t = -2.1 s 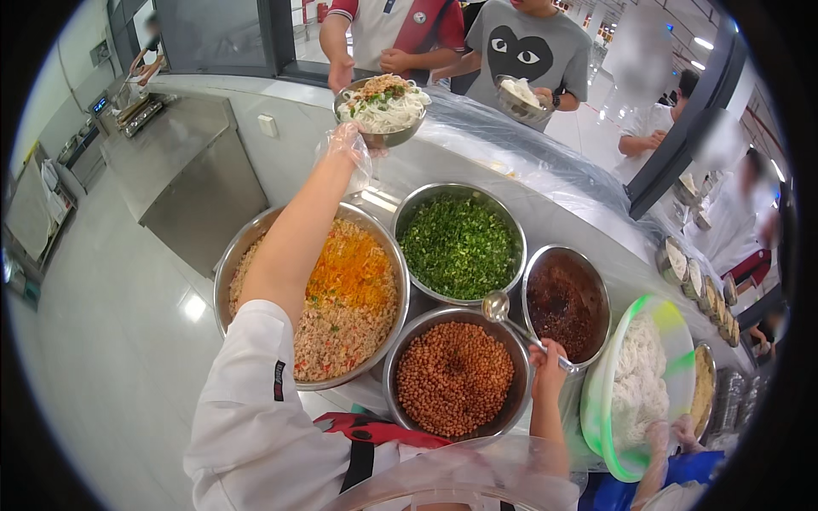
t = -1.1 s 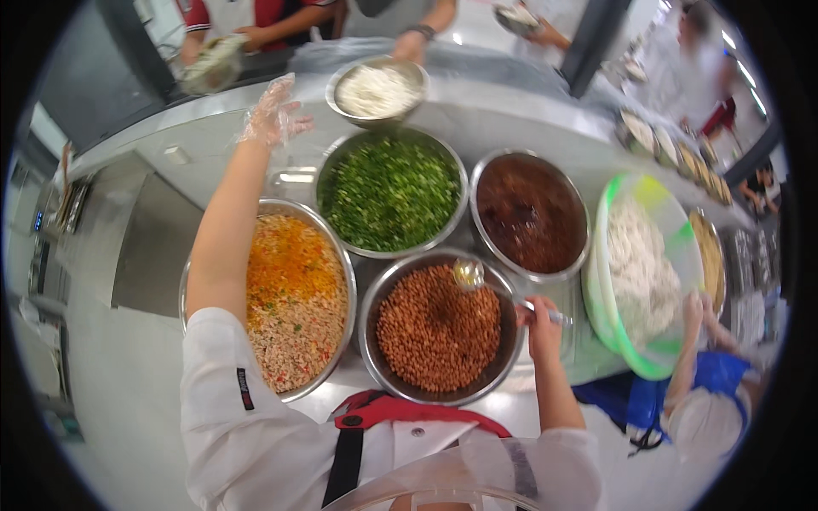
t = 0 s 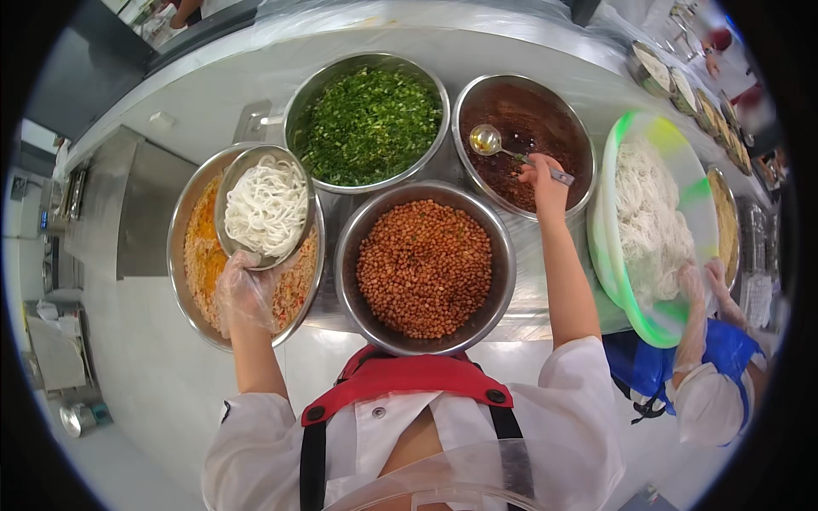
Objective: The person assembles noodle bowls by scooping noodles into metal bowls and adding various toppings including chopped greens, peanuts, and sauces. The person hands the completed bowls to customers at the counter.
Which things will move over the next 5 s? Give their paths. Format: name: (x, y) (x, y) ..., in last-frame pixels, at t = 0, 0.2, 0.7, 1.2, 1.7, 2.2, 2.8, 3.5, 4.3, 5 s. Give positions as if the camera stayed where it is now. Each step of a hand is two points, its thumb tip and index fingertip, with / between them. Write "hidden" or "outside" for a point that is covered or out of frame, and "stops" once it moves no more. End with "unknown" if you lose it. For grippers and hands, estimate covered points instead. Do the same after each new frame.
long-handled steel ladle: (515, 155) (489, 133) (405, 155) (445, 152) (441, 275) (448, 221) (245, 216) (256, 276) (269, 252) (215, 207)
steel bowl of white noodles: (265, 207) (252, 230) (231, 254) (236, 258) (235, 254) (230, 261) (175, 331) (150, 364) (151, 362) (156, 257)
left hand: (255, 258)/(258, 218) (261, 278)/(261, 245) (265, 303)/(266, 276) (266, 296)/(266, 283) (268, 299)/(275, 285) (285, 300)/(286, 282) (246, 334)/(242, 311) (208, 372)/(198, 348) (207, 368)/(196, 344) (208, 263)/(209, 236)
right hand: (539, 157)/(531, 156) (518, 137)/(508, 137) (406, 152)/(406, 153) (476, 143)/(466, 149) (449, 279)/(446, 278) (485, 218)/(473, 221) (281, 242)/(270, 240) (267, 278)/(265, 277) (274, 230)/(278, 237) (252, 238)/(230, 232)

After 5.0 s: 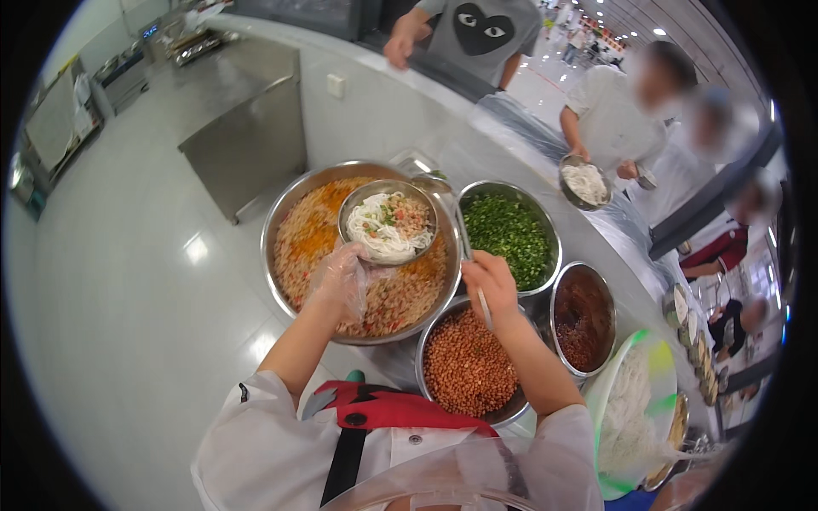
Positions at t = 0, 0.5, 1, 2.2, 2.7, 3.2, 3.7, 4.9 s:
long-handled steel ladle: (461, 236) (550, 332) (557, 355) (528, 271) (514, 357) (498, 368) (477, 327) (380, 286)
steel bowl of white noodles: (389, 222) (430, 101) (467, 39) hidden hidden hidden hidden hidden
steel bowl of white noodles: (584, 183) (584, 183) (584, 183) (432, 243) (439, 269) (438, 293) (421, 301) (246, 307)
left hand: (367, 250)/(371, 228) (401, 102)/(408, 101) (547, 181)/(535, 182) (380, 271)/(379, 255) (388, 293)/(385, 275) (390, 317)/(389, 288) (388, 328)/(387, 304) (248, 346)/(241, 319)
right hand: (470, 277)/(465, 262) (571, 349)/(564, 346) (575, 372)/(568, 368) (537, 270)/(531, 271) (528, 362)/(523, 361) (513, 374)/(507, 372) (487, 373)/(483, 366) (400, 294)/(393, 291)

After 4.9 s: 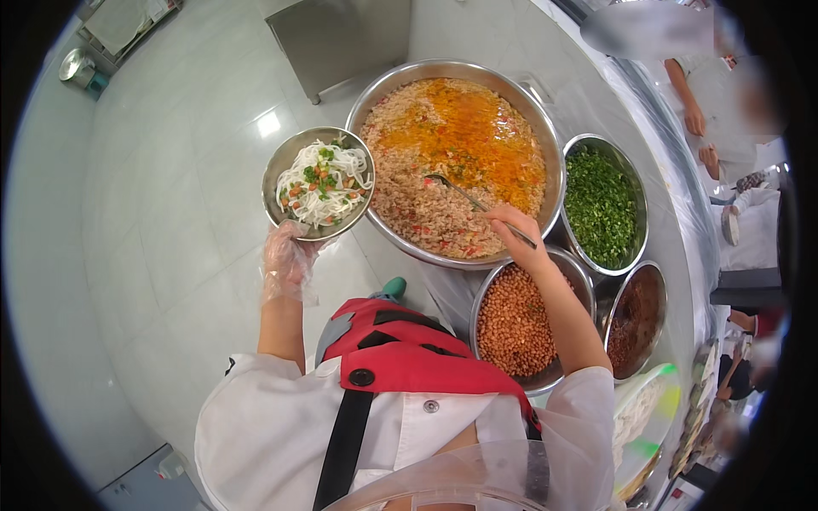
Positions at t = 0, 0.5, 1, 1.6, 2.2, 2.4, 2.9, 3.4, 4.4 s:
long-handled steel ladle: (477, 204) (527, 168) (565, 221) (612, 339) (596, 361) (592, 371) (626, 326) (615, 334) (543, 336)
steel bowl of white noodles: (318, 183) (373, 165) (500, 169) (599, 76) outside outside hidden hidden hidden
steel bowl of white noodles: (730, 225) (730, 225) (730, 225) (730, 225) (730, 225) (730, 225) (699, 202) (617, 253) (532, 252)
left hand: (305, 228)/(306, 196) (349, 207)/(344, 171) (467, 194)/(471, 167) (597, 75)/(598, 74) (699, 167)/(689, 139) (715, 180)/(707, 161) (679, 190)/(680, 181) (573, 245)/(576, 230) (483, 259)/(488, 232)
right hand: (495, 221)/(489, 216) (564, 170)/(550, 171) (562, 265)/(564, 246) (621, 366)/(618, 359) (599, 388)/(596, 381) (595, 398)/(592, 391) (623, 335)/(624, 331) (621, 344)/(616, 339) (548, 348)/(545, 344)

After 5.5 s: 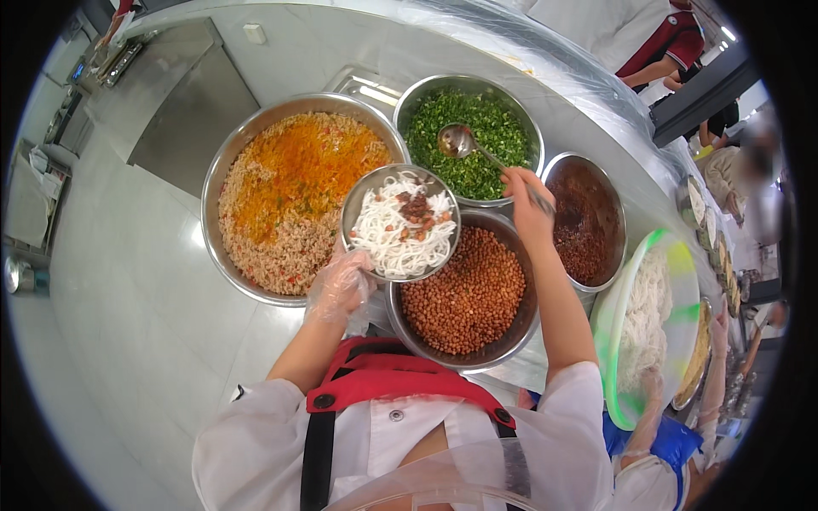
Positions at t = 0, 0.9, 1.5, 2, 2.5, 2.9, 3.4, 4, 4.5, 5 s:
long-handled steel ladle: (492, 160) (487, 154) (337, 195) (334, 212) (310, 217) (469, 143) (586, 259) (568, 227) (567, 242) (587, 251)
steel bowl of white noodles: (401, 222) (341, 209) (215, 272) (183, 292) (232, 245) (322, 160) (461, 18) outside outside hidden
left hand: (366, 261)/(357, 224) (343, 244)/(336, 221) (252, 300)/(241, 273) (226, 319)/(214, 291) (277, 261)/(264, 230) (327, 190)/(331, 155) (421, 27)/(432, 25) outside (534, 48)/(515, 48) (572, 44)/(556, 48)
right hand: (509, 181)/(504, 176) (508, 171)/(498, 169) (360, 203)/(356, 199) (350, 192)/(347, 199) (346, 249)/(326, 236) (491, 204)/(483, 190) (608, 278)/(601, 272) (568, 237)/(569, 232) (575, 248)/(570, 246) (604, 264)/(596, 260)

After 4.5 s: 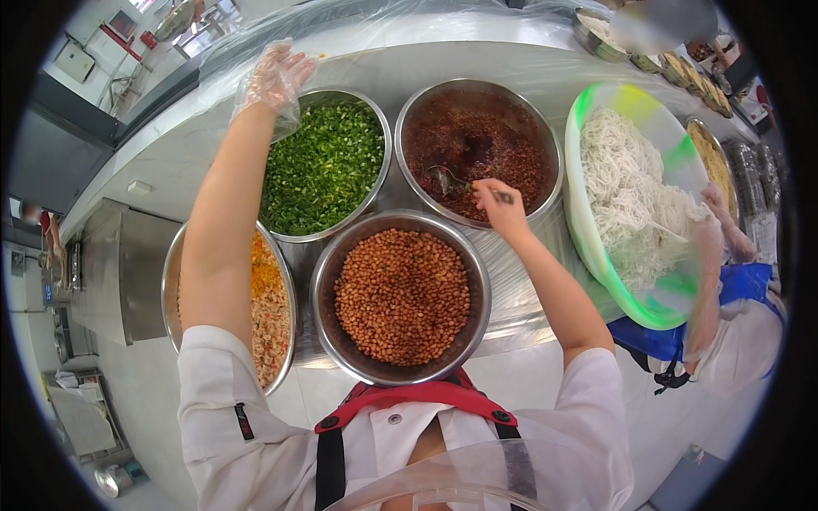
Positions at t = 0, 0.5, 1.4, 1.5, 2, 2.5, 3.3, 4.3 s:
long-handled steel ladle: (468, 187) (493, 182) (430, 283) (431, 280) (306, 332) (327, 195) (280, 204) (209, 290)
steel bowl of yellow noodles: hidden hidden (208, 214) (209, 230) (285, 288) (249, 308) (238, 299) (192, 405)
left hand: (283, 45)/(286, 53) (300, 10)/(312, 19) (204, 267)/(208, 233) (207, 288)/(208, 253) (270, 340)/(264, 314) (253, 351)/(240, 331) (245, 340)/(237, 322) (223, 425)/(211, 407)
right hand: (480, 187)/(476, 187) (521, 183)/(510, 184) (448, 274)/(441, 277) (450, 270)/(443, 272) (344, 360)/(314, 360) (330, 193)/(330, 189) (289, 196)/(287, 196) (201, 290)/(207, 291)

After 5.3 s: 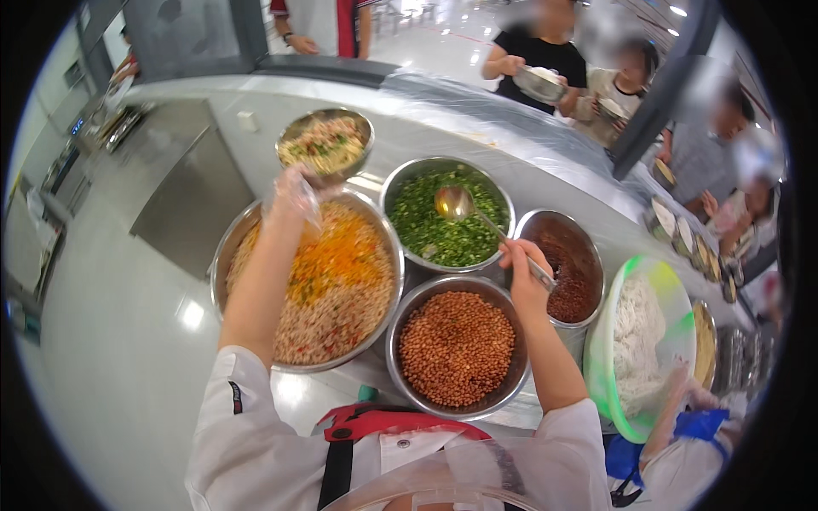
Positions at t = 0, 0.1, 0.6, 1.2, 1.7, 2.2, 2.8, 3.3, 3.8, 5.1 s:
long-handled steel ladle: (492, 229) (523, 254) (566, 292) (547, 256) (531, 266) (565, 279) (470, 351) (517, 326) (475, 320) (555, 297)
steel bowl of yellow noodles: (326, 146) (336, 107) (348, 57) (352, 39) (374, 33) hidden hidden hidden hidden hidden
steel bowl of white noodles: (539, 84) (539, 84) (539, 84) (539, 84) (476, 110) (500, 175) (427, 279) (417, 298) (430, 289) (511, 298)
left hand: (310, 169)/(318, 166) (318, 121)/(334, 115) (334, 44)/(347, 42) (332, 33)/(335, 31) (414, 104)/(421, 103) (393, 181)/(399, 175) (351, 307)/(353, 295) (370, 330)/(356, 294) (398, 318)/(387, 280) (465, 321)/(462, 289)
right hand: (513, 250)/(506, 243) (545, 267)/(537, 264) (587, 305)/(579, 303) (550, 259)/(551, 256) (533, 266)/(532, 264) (583, 286)/(576, 284) (475, 361)/(474, 357) (540, 327)/(530, 327) (489, 352)/(484, 339) (563, 299)/(557, 299)

